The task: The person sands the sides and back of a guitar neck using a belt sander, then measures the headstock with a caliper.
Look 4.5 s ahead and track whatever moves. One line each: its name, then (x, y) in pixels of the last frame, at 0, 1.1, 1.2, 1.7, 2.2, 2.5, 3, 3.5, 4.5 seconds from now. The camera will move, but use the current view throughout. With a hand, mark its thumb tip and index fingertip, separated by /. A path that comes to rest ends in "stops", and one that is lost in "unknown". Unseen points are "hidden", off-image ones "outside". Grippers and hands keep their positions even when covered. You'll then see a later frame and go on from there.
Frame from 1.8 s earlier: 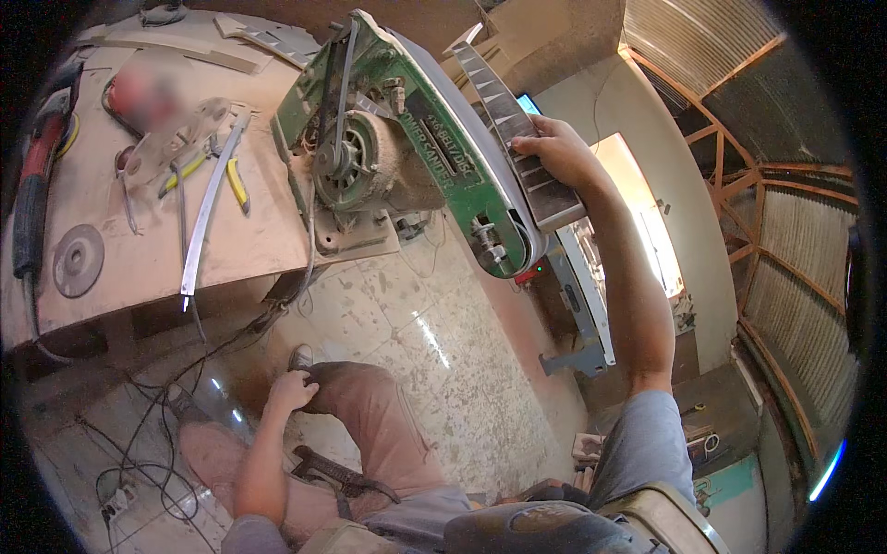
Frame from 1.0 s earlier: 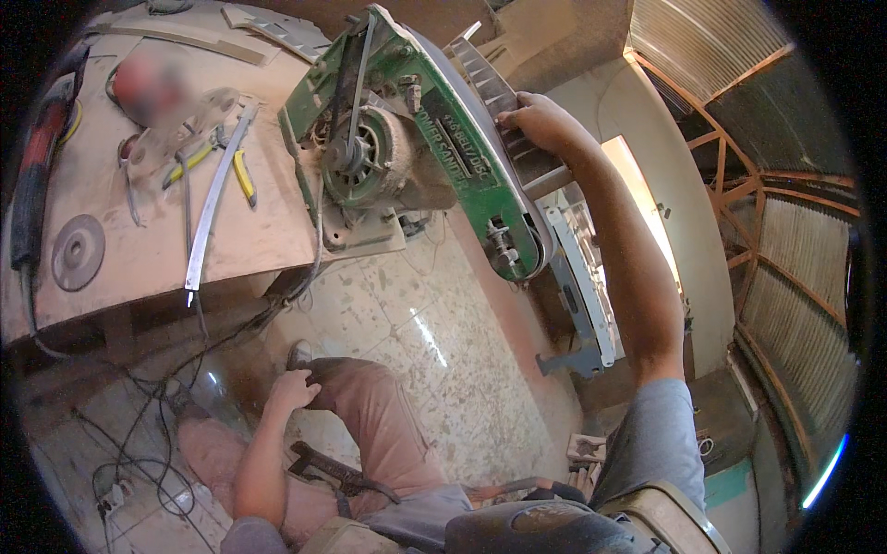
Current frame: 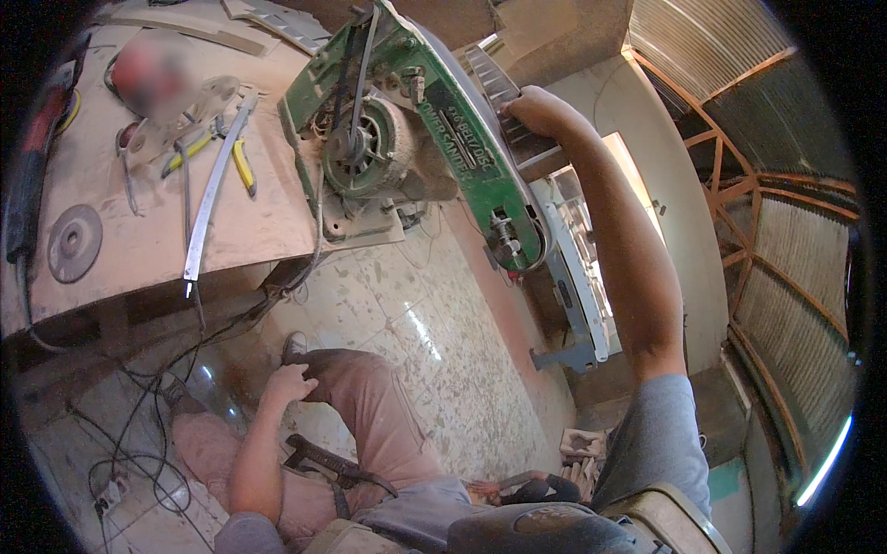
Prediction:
guitar neck with dark fretboard and triangular inlays: (504, 100) (270, 209) (270, 209) (270, 209) (270, 209) (270, 209) (270, 209) (245, 217) (432, 207)
guitar neck with dark fretboard and triangular inlays: (281, 26) (281, 26) (281, 26) (281, 26) (281, 26) (281, 26) (281, 26) (302, 215) (441, 168)
left hand: (315, 383)/(304, 367) (279, 388)/(266, 371) (281, 402)/(267, 385) (348, 371)/(329, 354) (394, 299)/(382, 291) (366, 261)/(358, 255) (248, 257)/(237, 241) (224, 235)/(220, 226) (441, 236)/(441, 235)
right hand: (495, 115)/(516, 115) (592, 126)/(579, 116) (579, 178)/(566, 168) (485, 317)/(469, 314) (465, 348)/(455, 353) (462, 323)/(459, 331) (353, 256)/(352, 238) (336, 256)/(334, 239) (500, 229)/(495, 213)

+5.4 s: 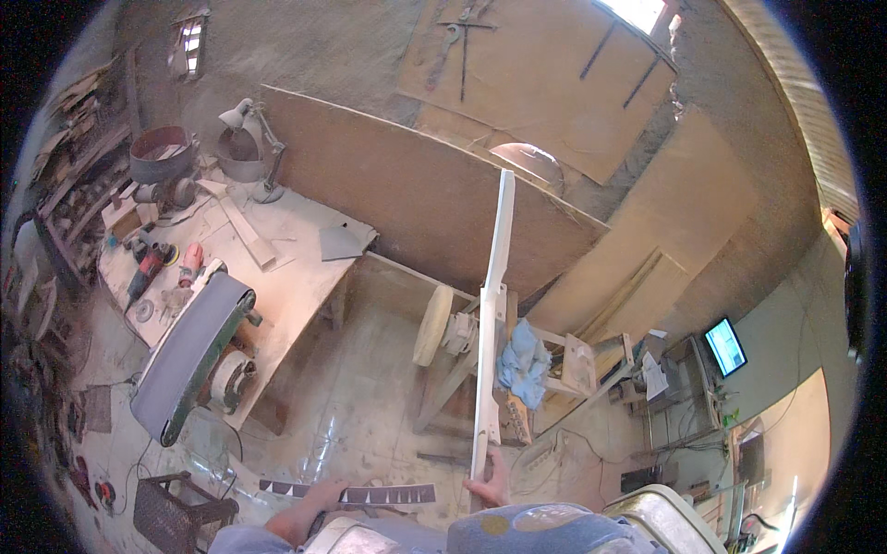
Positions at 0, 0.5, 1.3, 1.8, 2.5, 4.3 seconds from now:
guitar neck with dark fretboard and triangular inlays: (340, 493) (302, 505) (276, 488) (278, 485) (322, 519) outside
guitar neck with dark fretboard and triangular inlays: (489, 339) (458, 360) (409, 339) (341, 287) (259, 237) hidden
left hand: (350, 504)/(352, 484) (309, 515)/(300, 497) (280, 504)/(270, 491) (286, 508)/(272, 500) outside unknown
right hand: (464, 481)/(478, 452) (459, 510)/(430, 466) (438, 494)/(382, 456) (374, 368)/(356, 347) (276, 280)/(286, 274) (282, 516)/(269, 504)

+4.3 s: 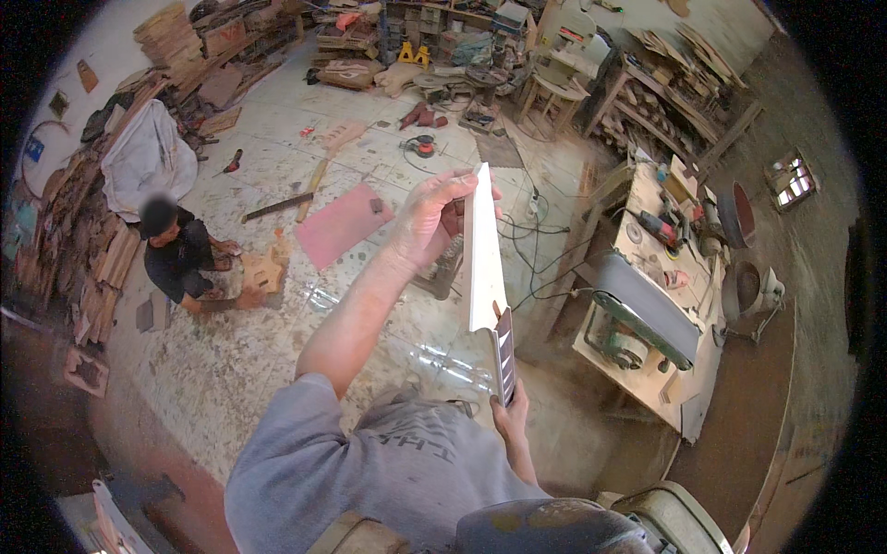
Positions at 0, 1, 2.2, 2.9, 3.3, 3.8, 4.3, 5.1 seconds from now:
guitar neck with dark fretboard and triangular inlays: (499, 325) (475, 306) (444, 285) (505, 207) (619, 169) (724, 263) (701, 326) (669, 342)
left hand: (470, 174)/(486, 177) (448, 229)/(457, 222) (424, 195)/(424, 209) (496, 141)/(507, 149) (619, 159)/(620, 142) (715, 255)/(729, 262) (685, 301)/(705, 340) (561, 274)/(561, 278)
right hand: (495, 397)/(504, 385) (487, 415)/(498, 394) (484, 332)/(451, 339) (524, 246)/(509, 244) (620, 195)/(613, 184) (709, 257)/(716, 272) (691, 317)/(695, 335) (657, 334)/(662, 351)

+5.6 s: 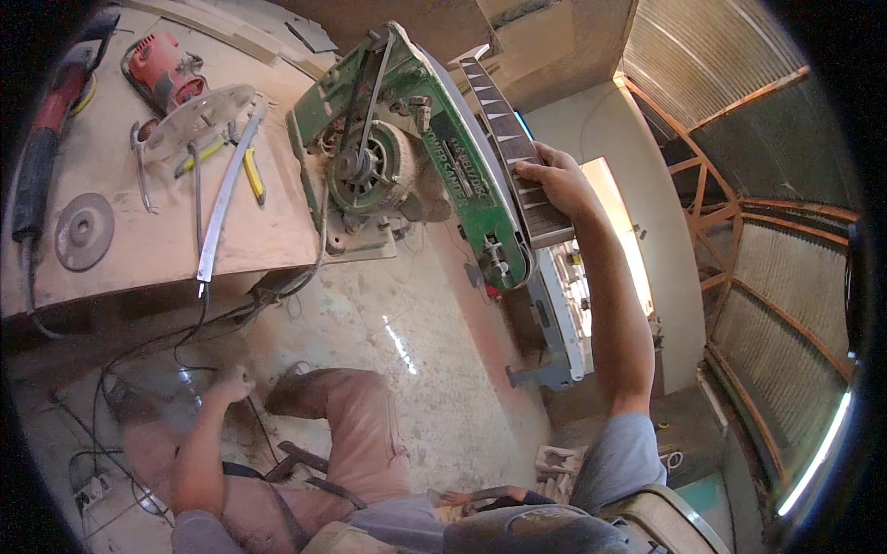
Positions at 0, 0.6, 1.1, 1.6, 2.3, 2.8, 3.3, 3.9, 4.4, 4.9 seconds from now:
guitar neck with dark fretboard and triangular inlays: (509, 141) (485, 123) (488, 122) stops
right hand: (517, 164)/(513, 149) (490, 144)/(500, 140) (483, 149)/(503, 141) (484, 148)/(503, 139) (486, 135)/(503, 130) (484, 133)/(503, 133) (493, 139)/(508, 131) (497, 139)/(511, 142) (493, 134)/(509, 136) (493, 137)/(510, 134)

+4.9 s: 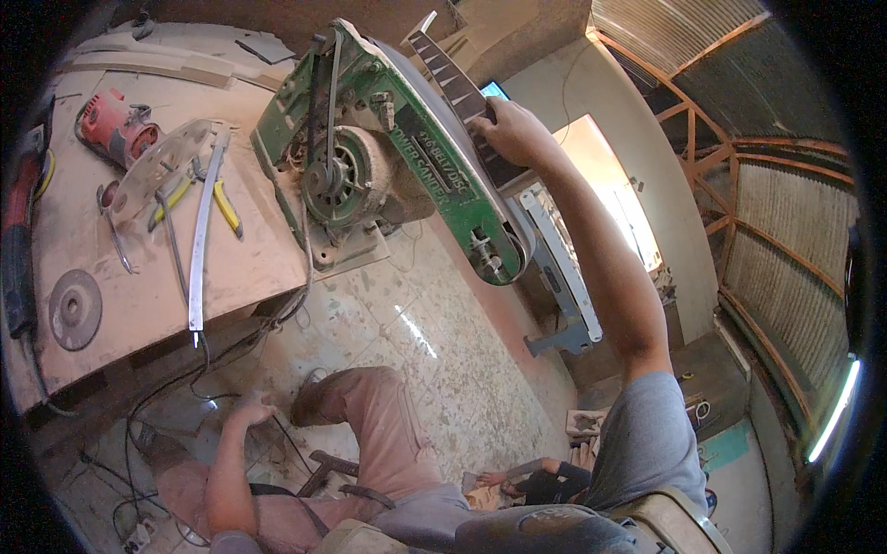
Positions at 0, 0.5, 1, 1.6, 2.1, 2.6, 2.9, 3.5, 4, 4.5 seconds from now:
guitar neck with dark fretboard and triangular inlays: (463, 97) (444, 85) (411, 56) (399, 49) (407, 58) (411, 61) (410, 60) (424, 73) (438, 84) (439, 84)
right hand: (471, 119)/(488, 112) (466, 116)/(471, 100) (453, 102)/(448, 82) (458, 109)/(457, 100) (466, 120)/(469, 118) (477, 129)/(470, 123) (472, 127)/(470, 120) (478, 134)/(478, 127) (483, 141)/(493, 146) (497, 160)/(499, 149)

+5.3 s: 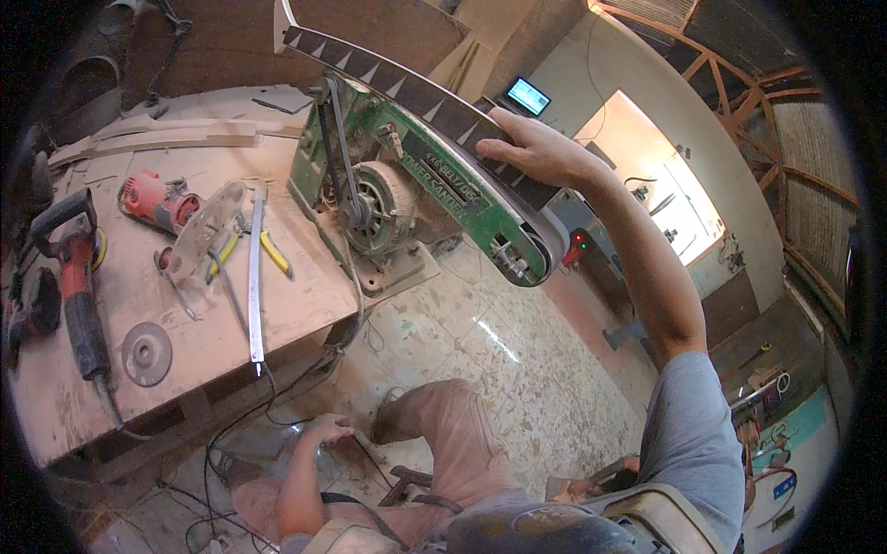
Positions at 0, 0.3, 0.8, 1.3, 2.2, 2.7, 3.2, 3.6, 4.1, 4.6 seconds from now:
guitar neck with dark fretboard and triangular inlays: (419, 100) (423, 101) (434, 110) (429, 101) (630, 186) (684, 251) (674, 246) (641, 190) (487, 91) (409, 96)
left hand: (353, 432)/(343, 417) (349, 433)/(341, 421) (340, 447)/(322, 429) (340, 463)/(319, 442) (613, 345)/(604, 309) (675, 354)/(686, 305) (652, 342)/(661, 302) (528, 381)/(521, 363) (311, 454)/(291, 444) (315, 453)/(291, 441)
right hand: (479, 145)/(488, 141) (464, 136)/(480, 133) (465, 140)/(476, 129) (454, 136)/(458, 132) (639, 185)/(622, 185) (669, 276)/(648, 268) (667, 281)/(643, 264) (648, 238)/(622, 226) (530, 144)/(516, 138) (457, 134)/(452, 118)

